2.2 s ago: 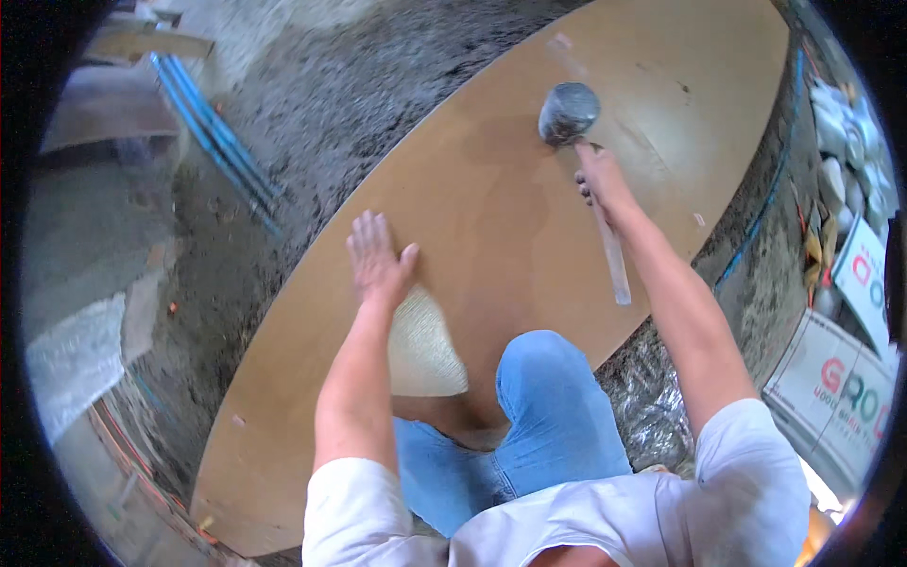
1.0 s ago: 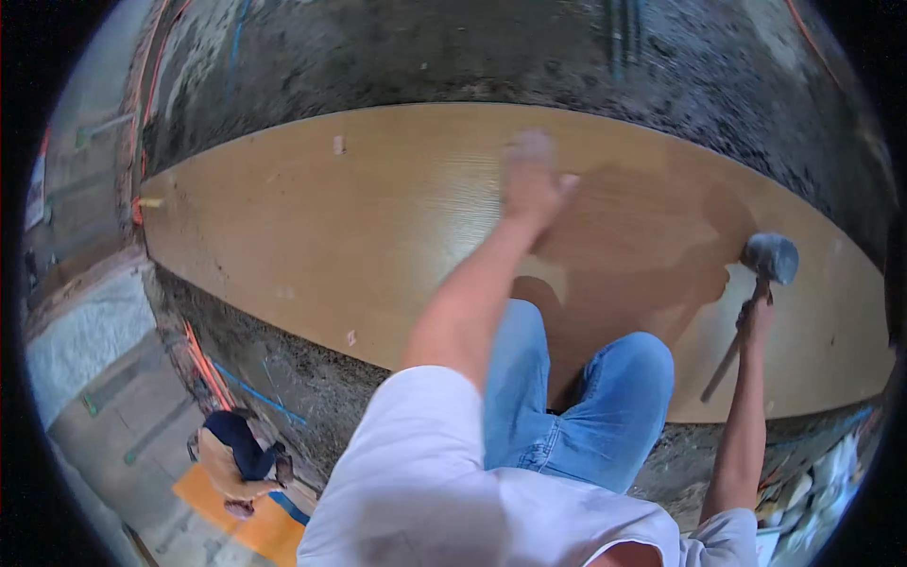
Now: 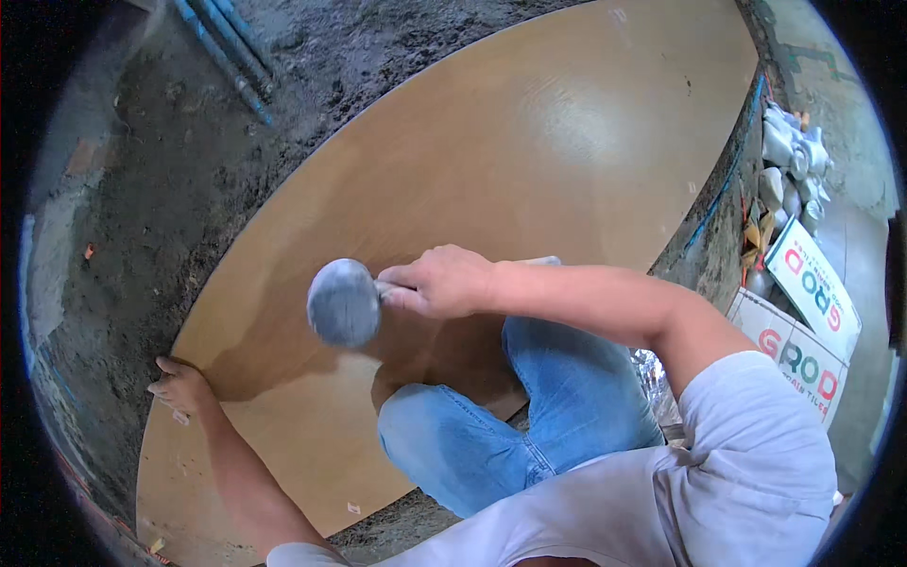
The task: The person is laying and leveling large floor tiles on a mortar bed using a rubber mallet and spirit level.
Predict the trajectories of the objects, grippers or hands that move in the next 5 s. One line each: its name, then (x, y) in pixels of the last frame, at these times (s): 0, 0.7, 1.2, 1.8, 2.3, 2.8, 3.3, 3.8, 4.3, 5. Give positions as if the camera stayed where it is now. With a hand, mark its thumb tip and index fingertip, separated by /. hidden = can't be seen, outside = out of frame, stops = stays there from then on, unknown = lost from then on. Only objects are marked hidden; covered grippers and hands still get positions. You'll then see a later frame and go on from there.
grey rubber mallet with wooden handle: (353, 301) (454, 234) (590, 88) (617, 82) (523, 170) (310, 309) (245, 372) (318, 329) (532, 218) (613, 87)
left hand: (161, 355)/(151, 386) (325, 280)/(288, 244) unknown
right hand: (392, 299)/(386, 284) (494, 242)/(485, 243) (597, 106)/(580, 124) (616, 99)/(598, 112) (549, 190)/(544, 196) (336, 309)/(335, 297) (266, 374)/(269, 350) (341, 319)/(359, 302) (562, 240)/(559, 242) (610, 108)/(585, 131)

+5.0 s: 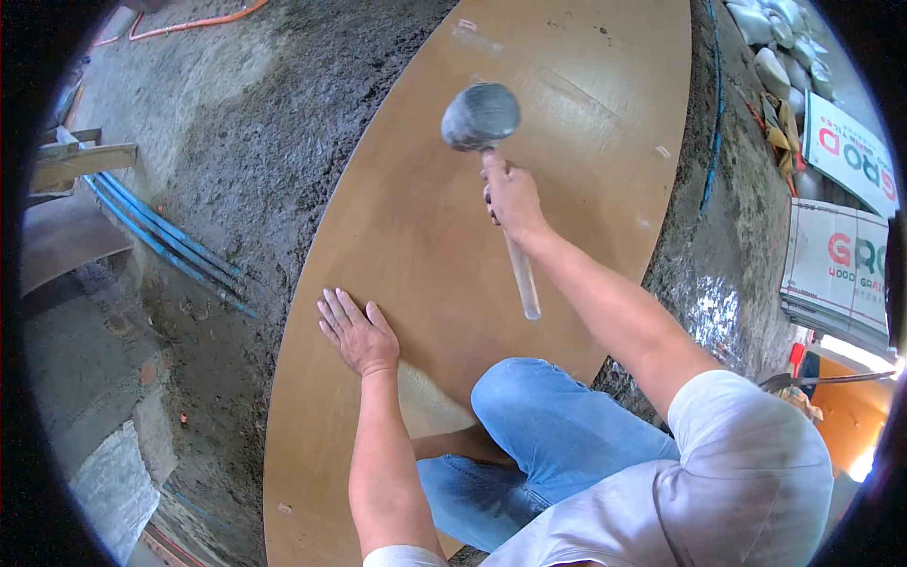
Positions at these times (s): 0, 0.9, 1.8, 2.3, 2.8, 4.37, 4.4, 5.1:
grey rubber mallet with wooden handle: (483, 126) (523, 221) (344, 423) (325, 405) (299, 387) (441, 492) (438, 490) (349, 520)
right hand: (489, 154)/(484, 189) (540, 261)/(537, 266) (359, 430)/(365, 415) (344, 409)/(352, 392) (319, 393)/(328, 370) (462, 496)/(457, 480) (461, 494)/(457, 478) (368, 518)/(372, 502)

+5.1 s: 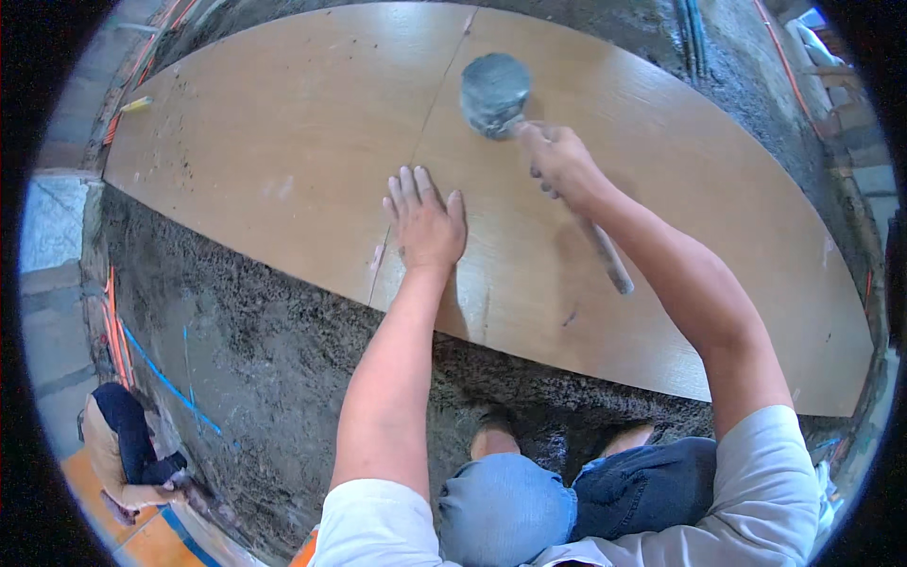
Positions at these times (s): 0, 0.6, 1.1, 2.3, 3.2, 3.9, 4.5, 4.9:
grey rubber mallet with wooden handle: (502, 103) (619, 275) (619, 272) (544, 244) (574, 64) (650, 248) (599, 201) (634, 327)
left hand: (455, 195)/(415, 171) (452, 294)/(399, 275) (440, 293)/(383, 283) unknown
right hand: (524, 133)/(520, 151) (636, 296)/(628, 300) (632, 296)/(620, 294) (570, 269)/(566, 274) (582, 83)/(575, 111) (664, 280)/(652, 286) (621, 221)/(613, 243) (647, 351)/(647, 332)

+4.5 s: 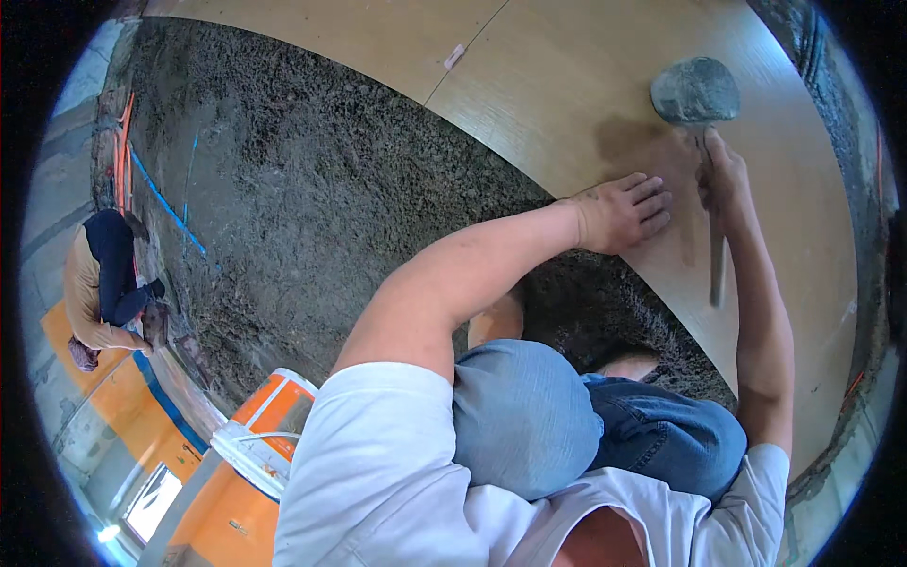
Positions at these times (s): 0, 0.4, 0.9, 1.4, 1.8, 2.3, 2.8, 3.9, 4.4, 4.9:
grey rubber mallet with wooden handle: (697, 102) (694, 236) (616, 310) (597, 288) (595, 279) (662, 176) (639, 97) (780, 356) (788, 344) (775, 344)
left hand: (643, 241)/(664, 218) (474, 129)/(482, 117) (413, 110)/(437, 95) (410, 108)/(439, 93) (415, 113)/(444, 96) (587, 19)/outside (559, 24)/outside (735, 236)/(748, 203) (748, 234)/(756, 191) (753, 241)/(772, 212)
right hand: (713, 129)/(696, 149) (700, 267)/(704, 248) (645, 341)/(653, 312) (624, 320)/(634, 298) (627, 306)/(633, 282) (667, 212)/(656, 232) (653, 126)/(645, 160) (766, 371)/(740, 370) (776, 363)/(757, 358) (759, 369)/(742, 367)

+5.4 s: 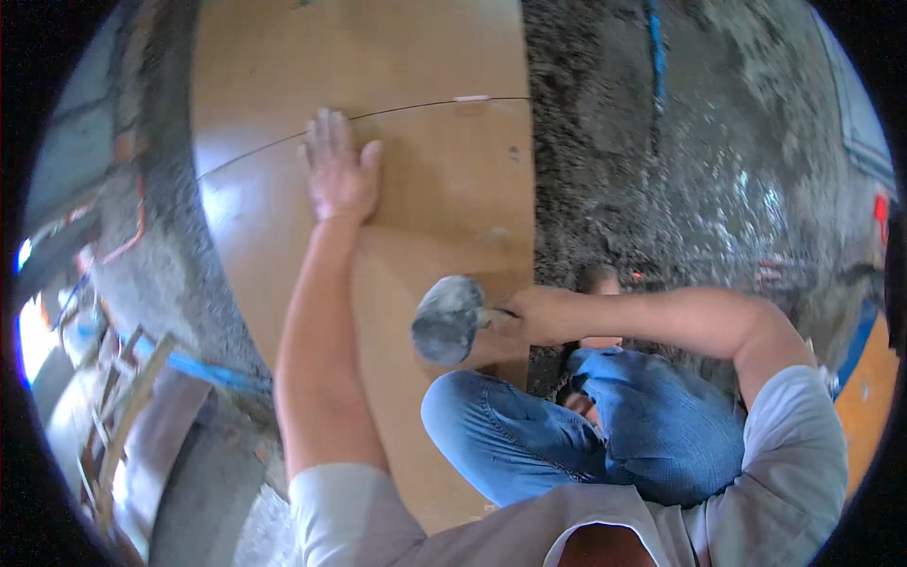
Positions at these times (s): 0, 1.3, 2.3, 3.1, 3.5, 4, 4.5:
grey rubber mallet with wooden handle: (453, 319) (414, 244) (382, 313) (401, 290) (463, 231) (428, 251) (385, 438)
left hand: (374, 142)/(336, 112) (368, 145)/(358, 112) (240, 166)/(210, 160) (336, 293)/(298, 278) (400, 334)/(355, 330) (405, 414)/(387, 429) unknown
right hand: (491, 323)/(505, 322) (460, 260)/(481, 266) (392, 309)/(418, 299) (449, 302)/(476, 311) (484, 257)/(507, 256) (450, 258)/(490, 253) (393, 449)/(410, 440)

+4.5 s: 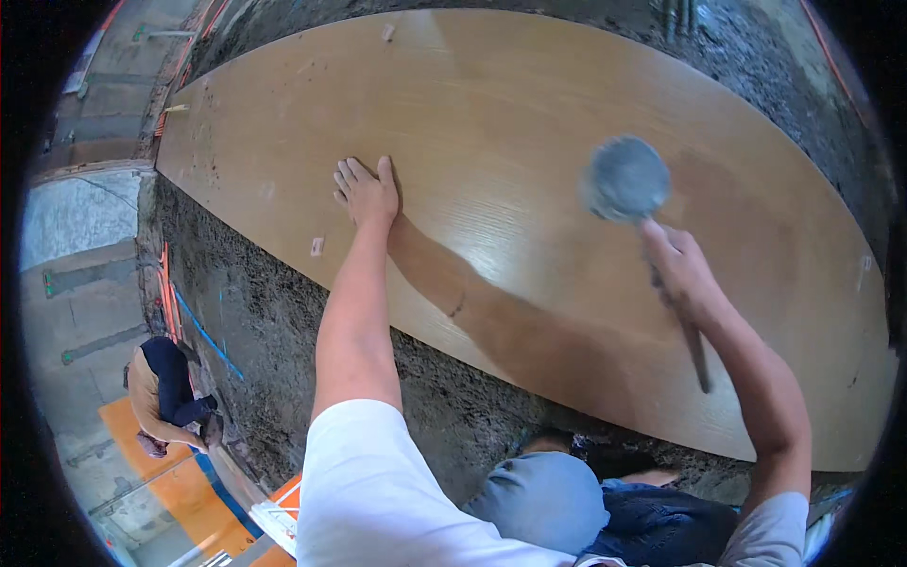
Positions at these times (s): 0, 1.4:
grey rubber mallet with wooden handle: (631, 189) (532, 199)
right hand: (648, 224)/(646, 260) (630, 302)/(638, 271)

